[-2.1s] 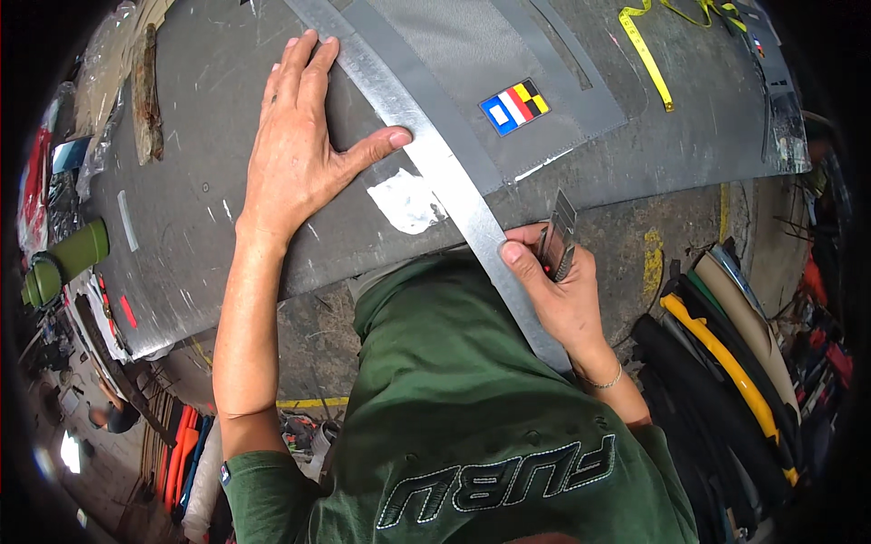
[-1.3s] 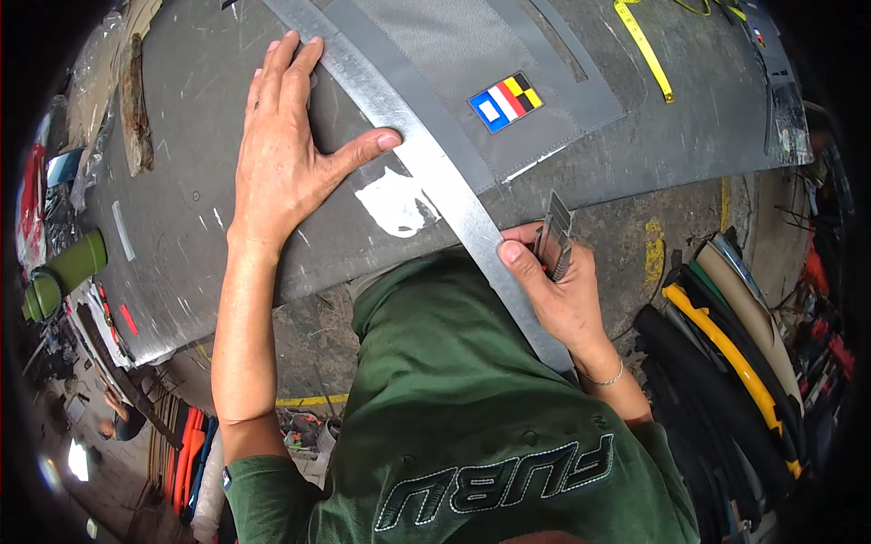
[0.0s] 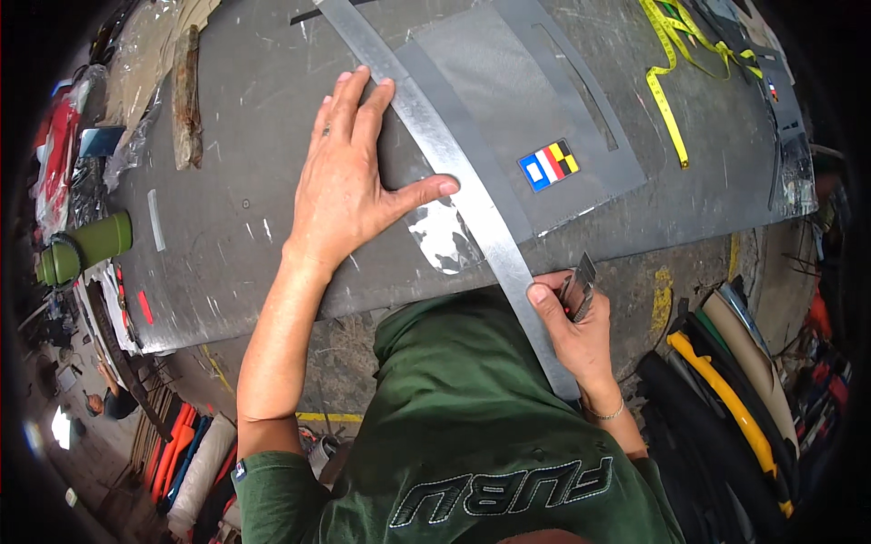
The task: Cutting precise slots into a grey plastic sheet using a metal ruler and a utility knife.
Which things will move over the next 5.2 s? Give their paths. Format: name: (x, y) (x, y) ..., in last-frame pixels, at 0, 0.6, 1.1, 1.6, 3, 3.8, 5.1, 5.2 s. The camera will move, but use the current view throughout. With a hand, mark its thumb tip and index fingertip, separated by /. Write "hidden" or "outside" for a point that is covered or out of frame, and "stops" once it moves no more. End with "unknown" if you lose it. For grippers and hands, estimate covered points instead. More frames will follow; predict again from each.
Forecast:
long metal ruler: (463, 190) (466, 192) (467, 193) (466, 191) (472, 197) (471, 199) (481, 209) (481, 212)
utility knife: (580, 290) (578, 291) (579, 294) (579, 293) (563, 262) (568, 266) stops
right hand: (535, 288)/(537, 289) (535, 290)/(537, 290) (535, 291)/(537, 293) (535, 289)/(538, 290) (526, 269)/(523, 265) (528, 273)/(525, 272) unknown

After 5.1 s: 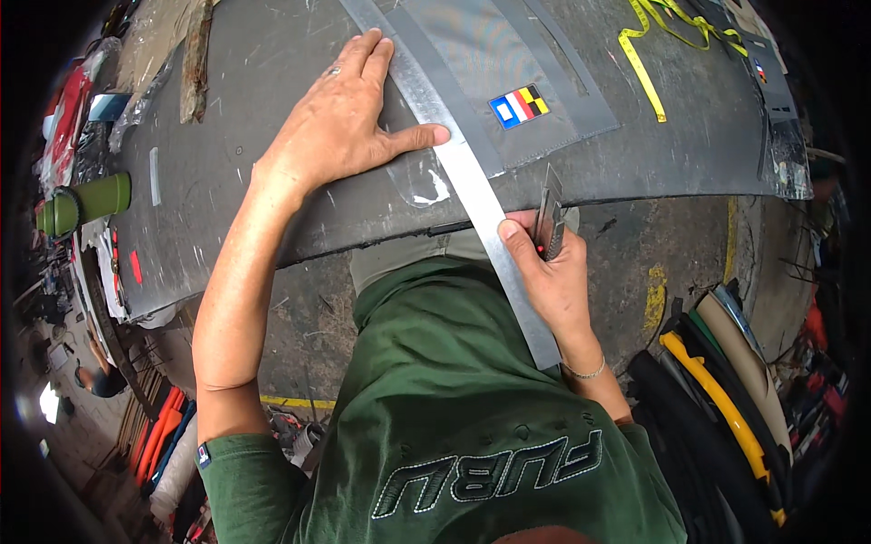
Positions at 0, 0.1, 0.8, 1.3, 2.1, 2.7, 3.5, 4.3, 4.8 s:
utility knife: (549, 220) (549, 220) (567, 223) (580, 226) (428, 59) (429, 59) (429, 63) (493, 156) (504, 176)

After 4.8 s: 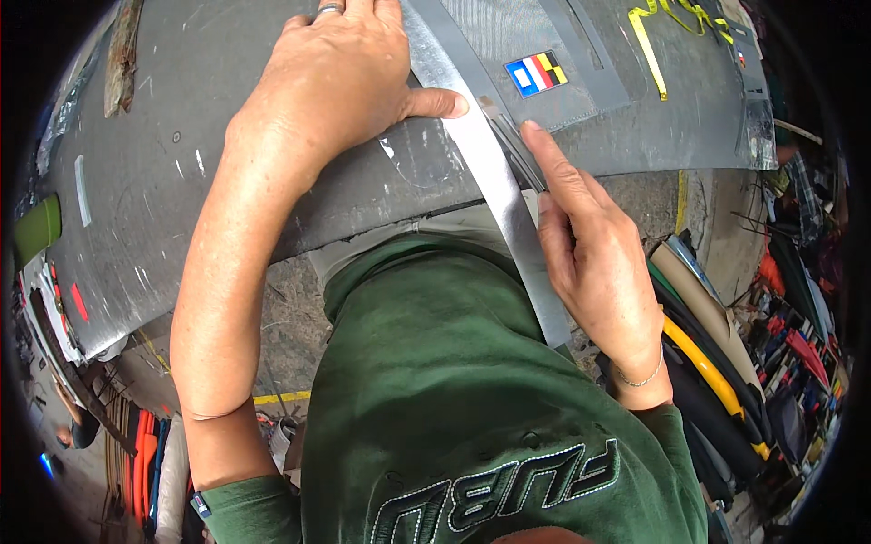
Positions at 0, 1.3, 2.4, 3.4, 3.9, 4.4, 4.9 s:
long metal ruler: (475, 140) (470, 144) (474, 144) (468, 141) (449, 114) (433, 107) (522, 31)
utility knife: (517, 150) (477, 53) (473, 67) (641, 64) (726, 86) (588, 205) (584, 256)
grey plastic sheet with flag patch: (506, 48) (506, 48) (506, 48) (506, 48) (506, 48) (506, 48) (468, 16)
left hand: (456, 98)/outside (448, 108)/outside (449, 111)/outside (453, 109)/outside (441, 113)/outside (422, 102)/outside (434, 162)/(392, 78)
right hand: (556, 209)/(536, 134) outside outside unknown

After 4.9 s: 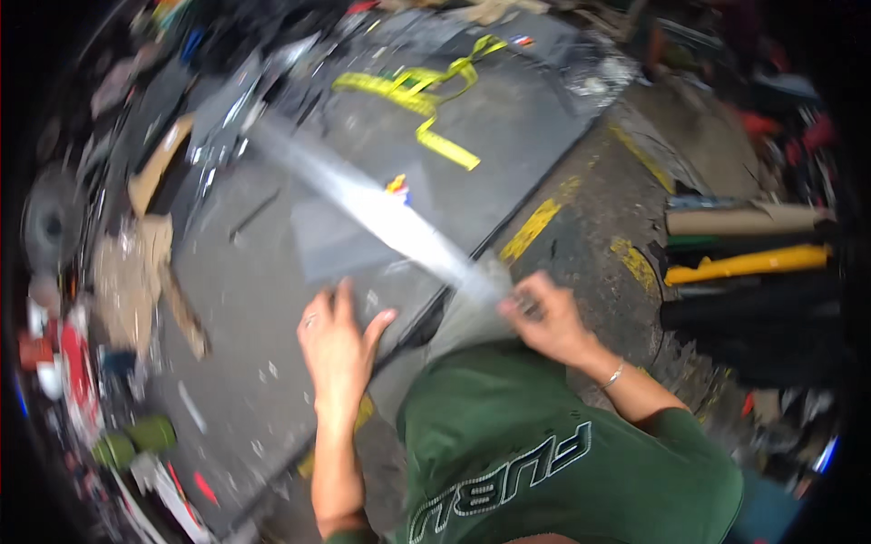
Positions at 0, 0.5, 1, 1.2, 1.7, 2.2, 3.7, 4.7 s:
long metal ruler: (384, 215) (518, 175) (515, 170) (519, 168) (445, 206) (402, 252) stops
utility knife: (525, 305) (580, 227) (578, 261) (583, 262) (547, 314) (512, 350) (484, 297) (493, 294)
grey plastic sheet with flag patch: (354, 231) (382, 216) (383, 215) (385, 214) (408, 208) (420, 202) stops
left hand: (393, 316)/(346, 286) (322, 310)/(309, 290) (341, 273)/(321, 231) (347, 278)/(323, 234) (394, 271)/(354, 229) (377, 257)/(338, 220) (390, 265)/(343, 208) (392, 263)/(345, 209)
right hand: (507, 308)/(520, 295) (566, 226)/(576, 224) (564, 261)/(566, 220) (570, 266)/(571, 223) (531, 320)/(526, 267) (499, 356)/(488, 306) (455, 306)/(458, 304) (462, 306)/(465, 303)

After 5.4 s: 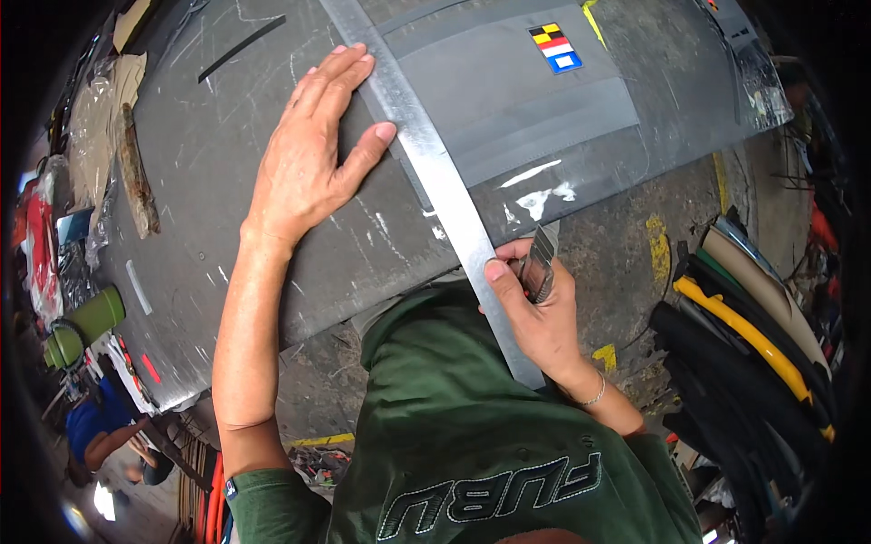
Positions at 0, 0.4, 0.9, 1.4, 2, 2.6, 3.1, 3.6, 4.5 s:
utility knife: (538, 267) (531, 272) (533, 270) (537, 269) (541, 269) (538, 273) (535, 275) (539, 267) (521, 285)
left hand: (396, 127)/(374, 62) (382, 119)/(375, 63) (379, 117)/(375, 62) unknown

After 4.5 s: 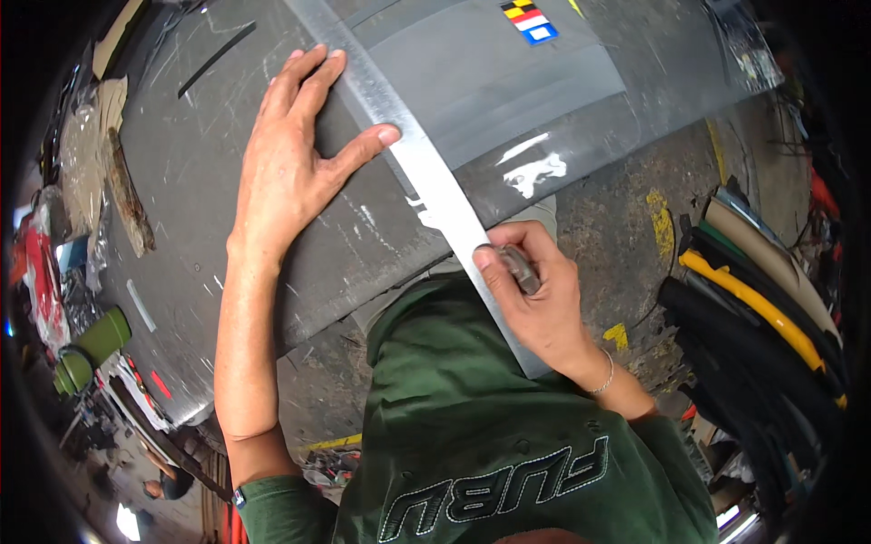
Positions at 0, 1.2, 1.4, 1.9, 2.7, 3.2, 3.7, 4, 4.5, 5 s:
long metal ruler: (415, 154) (416, 157) (419, 157) (416, 159) (418, 157) (420, 152) (422, 146) (425, 154) (438, 173) (442, 179)
utility knife: (519, 268) (522, 254) (530, 252) (524, 254) (531, 252) (529, 247) (525, 241) (523, 240) (555, 244) (476, 186)
left hand: (399, 139)/(344, 59) (395, 139)/(340, 59) (394, 134)/(350, 55) (397, 140)/(342, 60) (393, 134)/(350, 55) (404, 141)/(347, 61) (410, 153)/(405, 122) (426, 186)/(418, 137) (419, 201)/(435, 161) (424, 219)/(438, 163)
right hand: (482, 259)/(497, 238) (481, 249)/(489, 252) (485, 249)/(494, 250) (479, 251)/(489, 252) (486, 252)/(494, 249) (487, 245)/(502, 248) (487, 242)/(500, 244) (487, 244)/(504, 247) (532, 248)/(558, 204) (524, 248)/(491, 166)

